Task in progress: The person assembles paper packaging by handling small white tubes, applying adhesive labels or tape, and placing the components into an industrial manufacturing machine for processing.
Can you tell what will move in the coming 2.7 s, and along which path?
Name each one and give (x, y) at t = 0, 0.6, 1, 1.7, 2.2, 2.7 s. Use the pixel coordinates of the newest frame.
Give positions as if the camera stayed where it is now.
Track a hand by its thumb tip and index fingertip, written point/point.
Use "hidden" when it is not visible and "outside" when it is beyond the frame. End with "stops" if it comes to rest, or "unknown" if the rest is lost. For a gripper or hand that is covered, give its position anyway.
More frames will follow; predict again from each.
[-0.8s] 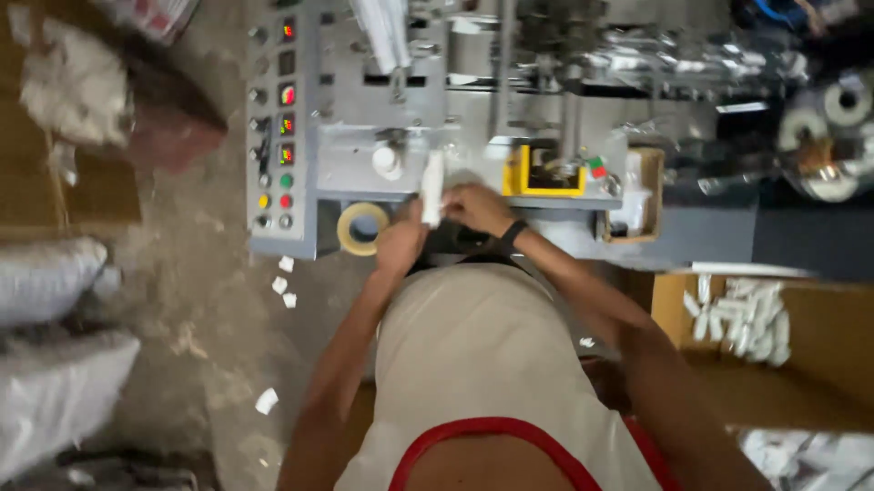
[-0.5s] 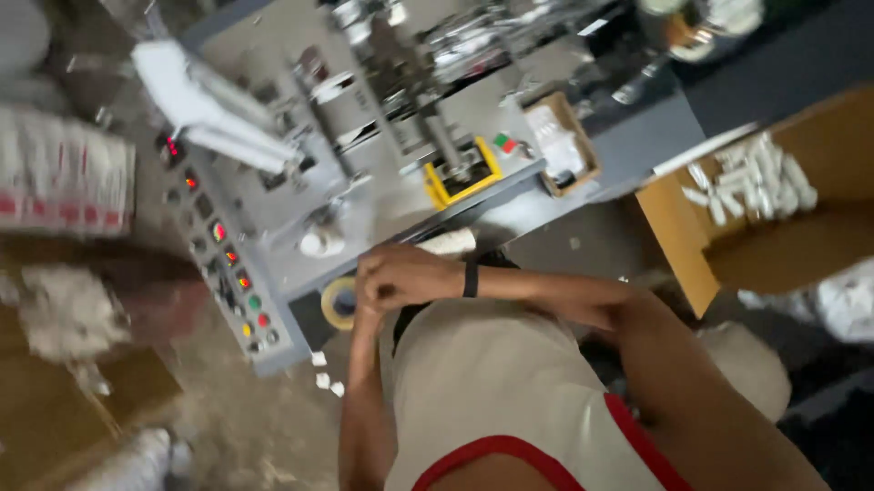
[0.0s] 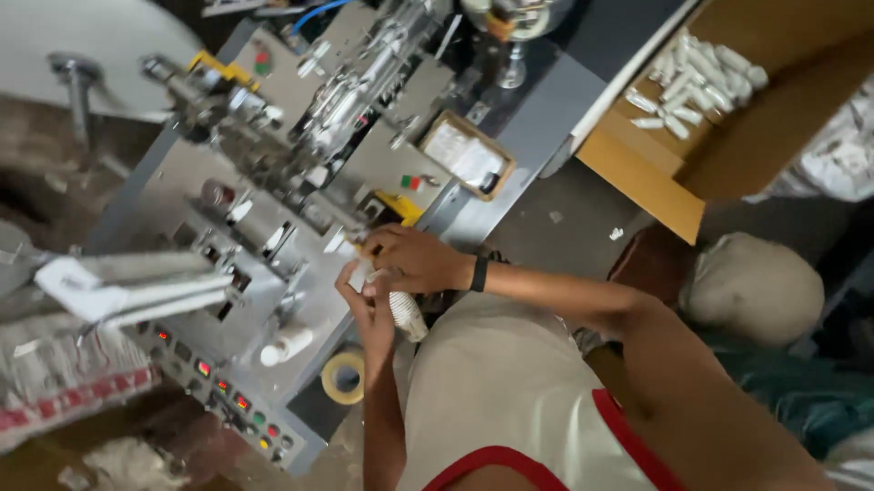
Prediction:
short white paper tube: hidden outside outside (482, 248) (454, 255) (455, 256)
white stack of small paper cups: (285, 345) (285, 345) (285, 345) (285, 345) (317, 369) (288, 310)
left hand: (380, 279)/(357, 264) (517, 218)/(507, 212) (519, 241)/(503, 237) (409, 363)/(404, 364) (324, 364)/(307, 371) (312, 309)/(284, 314)
right hand: (375, 293)/(380, 275) (628, 77)/(626, 54) outside (480, 250)/(465, 240) (465, 265)/(454, 242) (504, 275)/(505, 273)

